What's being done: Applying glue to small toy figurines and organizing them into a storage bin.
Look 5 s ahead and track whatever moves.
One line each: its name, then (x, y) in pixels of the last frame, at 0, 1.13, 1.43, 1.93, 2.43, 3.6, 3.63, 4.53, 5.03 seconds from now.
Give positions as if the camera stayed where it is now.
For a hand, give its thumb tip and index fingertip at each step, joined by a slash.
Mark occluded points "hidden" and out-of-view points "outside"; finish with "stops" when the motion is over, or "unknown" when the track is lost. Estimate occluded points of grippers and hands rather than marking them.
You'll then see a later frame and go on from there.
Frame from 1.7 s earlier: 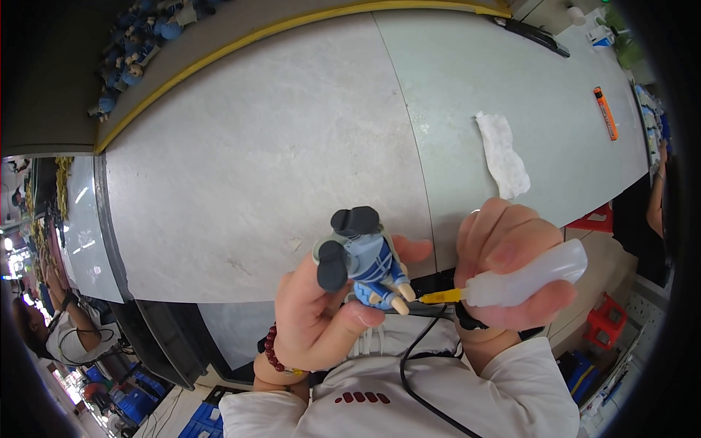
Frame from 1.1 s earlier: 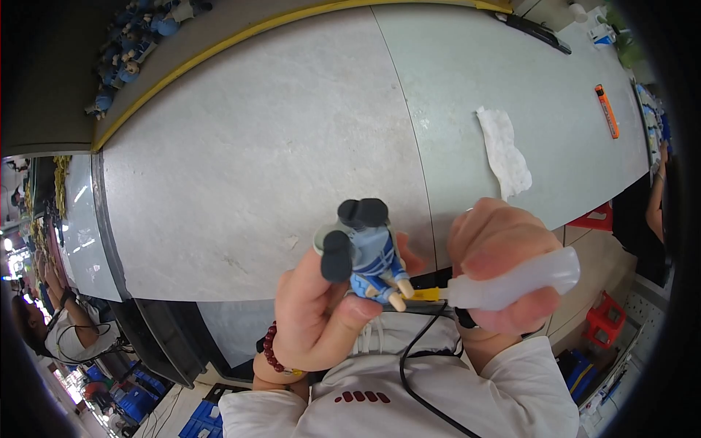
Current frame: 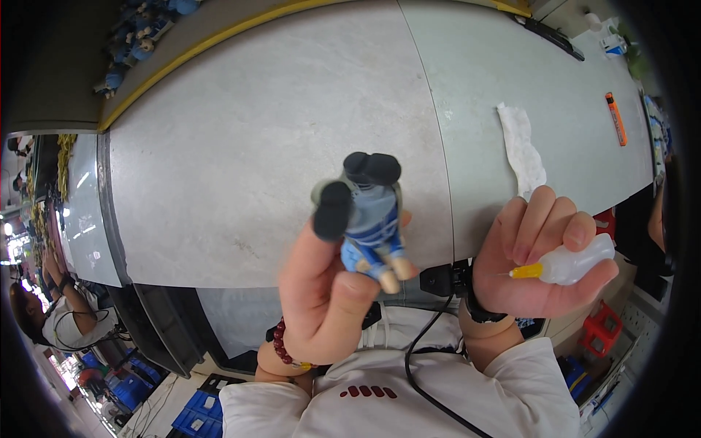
blue toy figurine with grey cape: (370, 223) (386, 235) (387, 254) (398, 235) (402, 237) (438, 265) (440, 264) (442, 262) (450, 271)
clear glue bottle with yellow nozzle: (572, 263) (575, 267) (571, 255) (538, 290) (521, 301) (576, 149) stops
left hand: (344, 279)/(364, 210) (353, 284)/(384, 224) (383, 332)/(378, 239) (410, 310)/(372, 235) (408, 302)/(372, 238) (408, 329)/(406, 259) (408, 331)/(406, 260) (416, 327)/(411, 265) (422, 329)/(421, 263)
right hand: (617, 292)/(568, 243) (618, 272)/(575, 256) (618, 277)/(570, 239) (566, 352)/(529, 270) (541, 374)/(505, 276) (435, 313)/(469, 282) (425, 311)/(458, 281) (439, 301)/(450, 295) (432, 317)/(455, 297)

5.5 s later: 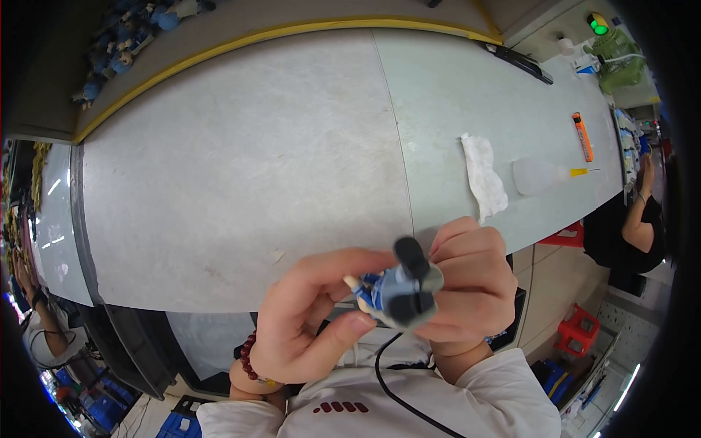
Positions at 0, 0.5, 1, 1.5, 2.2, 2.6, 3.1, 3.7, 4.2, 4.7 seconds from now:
blue toy figurine with grey cape: (399, 291) (402, 294) (402, 296) (373, 310) (392, 329) (394, 328) (393, 322) (395, 321) (314, 366) hidden
clear glue bottle with yellow nozzle: (540, 175) (540, 175) (551, 206) (556, 254) (492, 284) (491, 284) (488, 286) (522, 266) (527, 270) (533, 264)
left hand: (403, 331)/(349, 244) (398, 326)/(365, 259) (401, 339)/(367, 273) (396, 338)/(364, 274) (401, 347)/(376, 308) (403, 349)/(378, 310) (402, 336)/(385, 296) (402, 331)/(376, 295) (314, 388)/(307, 353) (178, 289)/(175, 286)
right hand: (394, 308)/(413, 298) (563, 242)/(590, 208) (560, 192)/(556, 166) (597, 266)/(576, 229) (564, 296)/(493, 288) (564, 299)/(490, 289) (557, 294)/(484, 288) (589, 258)/(534, 263) (584, 250)/(549, 250) (573, 243)/(552, 233)

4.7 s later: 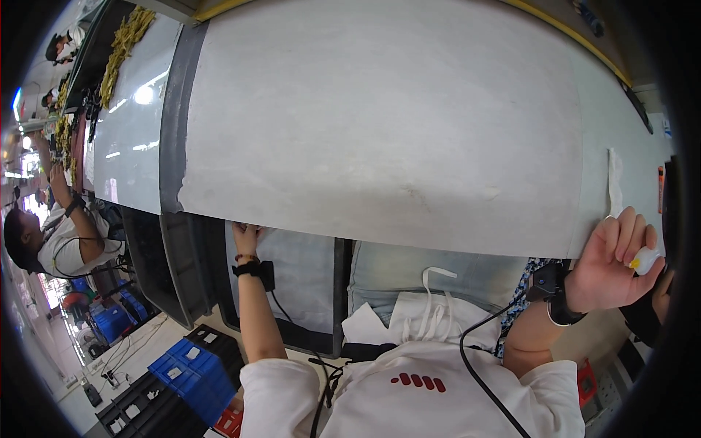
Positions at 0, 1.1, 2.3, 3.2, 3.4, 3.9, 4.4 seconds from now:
right hand: (656, 262)/(647, 249) (658, 265)/(646, 251) (657, 268)/(645, 254) (660, 275)/(647, 259) (654, 270)/(639, 245) (650, 270)/(641, 236) (650, 266)/(640, 237)

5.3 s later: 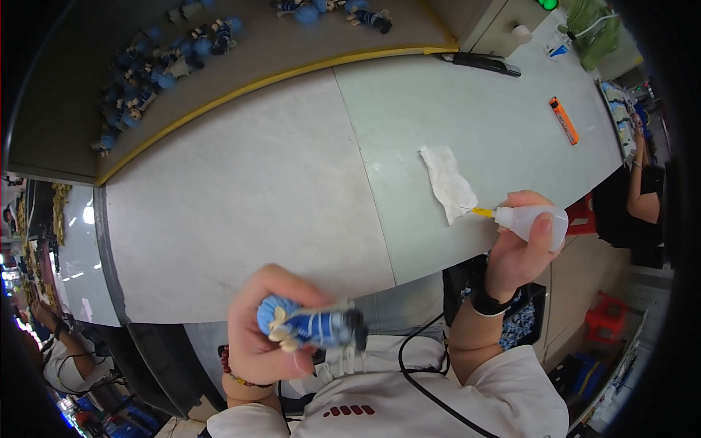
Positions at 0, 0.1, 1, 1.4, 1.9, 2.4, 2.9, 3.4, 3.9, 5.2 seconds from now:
blue toy figurine with grey cape: (310, 325) (324, 287) (346, 262) (359, 287) (331, 252) (319, 268) (311, 267) (298, 272) (304, 276) (306, 286)
clear glue bottle with yellow nozzle: (530, 222) (530, 222) (535, 224) (547, 252) (509, 287) (486, 295) (487, 286) (455, 307) (456, 309) (433, 308)
left hand: (291, 383)/(318, 292) (265, 328)/(319, 267) (363, 315)/(355, 249) (379, 314)/(368, 253) (347, 296)/(360, 245) (347, 303)/(352, 250) (332, 284)/(341, 224) (336, 291)/(345, 257) (343, 290)/(350, 260) (345, 274)/(361, 260)
right hand: (547, 218)/(518, 199) (547, 218)/(518, 199) (558, 222)/(524, 198) (582, 257)/(537, 235) (570, 295)/(495, 278) (542, 312)/(473, 287) (545, 295)/(473, 272) (500, 348)/(440, 293) (496, 349)/(437, 296) (462, 363)/(411, 291)

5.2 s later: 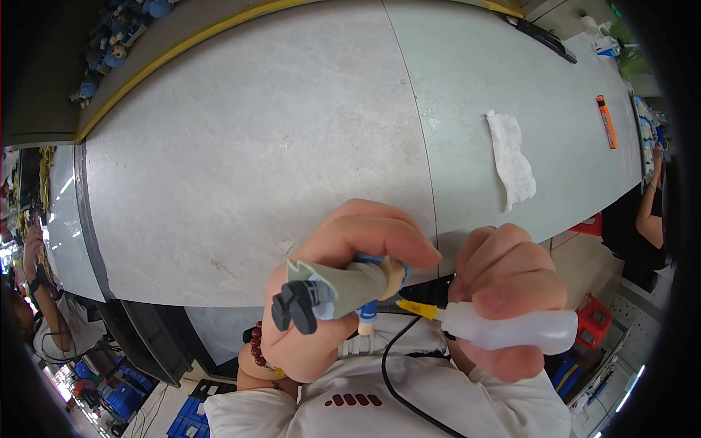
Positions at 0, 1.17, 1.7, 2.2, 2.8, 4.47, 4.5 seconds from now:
blue toy figurine with grey cape: (340, 288) (386, 276) (366, 307) (362, 285) (372, 281) (403, 267) (404, 265)
clear glue bottle with yellow nozzle: (506, 327) (597, 274) (590, 249) (590, 250) (588, 252) (582, 163) (582, 163)
white tissue: (510, 159) (510, 159) (510, 159) (510, 159) (510, 159) (531, 197) (538, 228)
left hand: (405, 279)/(413, 250) (412, 343)/(420, 259) (405, 331)/(406, 271) (425, 350)/(395, 271) (422, 384)/(399, 270) (427, 379)/(412, 263) (431, 377)/(414, 261)
right hand: (527, 394)/(481, 302) (633, 274)/(598, 262) (627, 253)/(594, 234) (625, 252)/(591, 239) (624, 256)/(589, 238) (510, 231)/(529, 212) (516, 252)/(538, 240)

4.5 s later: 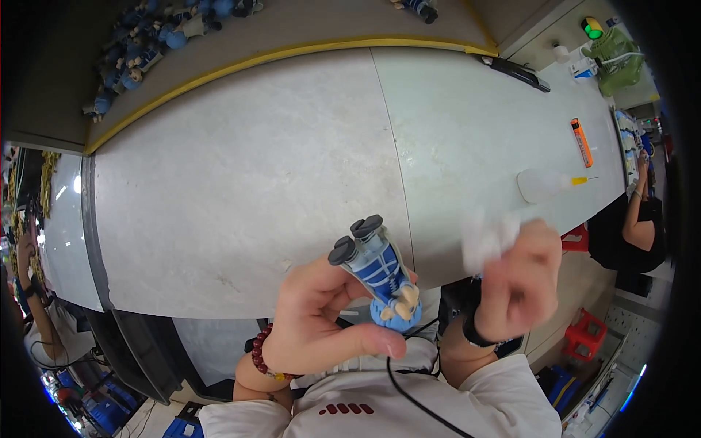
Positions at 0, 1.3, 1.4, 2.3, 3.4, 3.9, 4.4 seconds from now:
blue toy figurine with grey cape: (378, 274) (372, 275) (373, 276) (378, 262) (393, 270) (396, 262) (412, 262)
clear glue bottle with yellow nozzle: (543, 184) (543, 184) (543, 184) (561, 266) (494, 337) (490, 351) (537, 186)
white tissue: (489, 240) (436, 152) stops
left hand: (403, 362)/(388, 273) (399, 349)/(388, 276) (403, 346)/(391, 276) (395, 330)/(377, 251) (400, 326)/(375, 266) (398, 321)/(372, 263) (400, 351)/(376, 262)
right hand: (477, 263)/(492, 250) (504, 230)/(519, 216) (545, 229)/(581, 214) (590, 298)/(571, 230) (487, 362)/(479, 310) (482, 425)/(481, 320) (533, 189)/(563, 172)

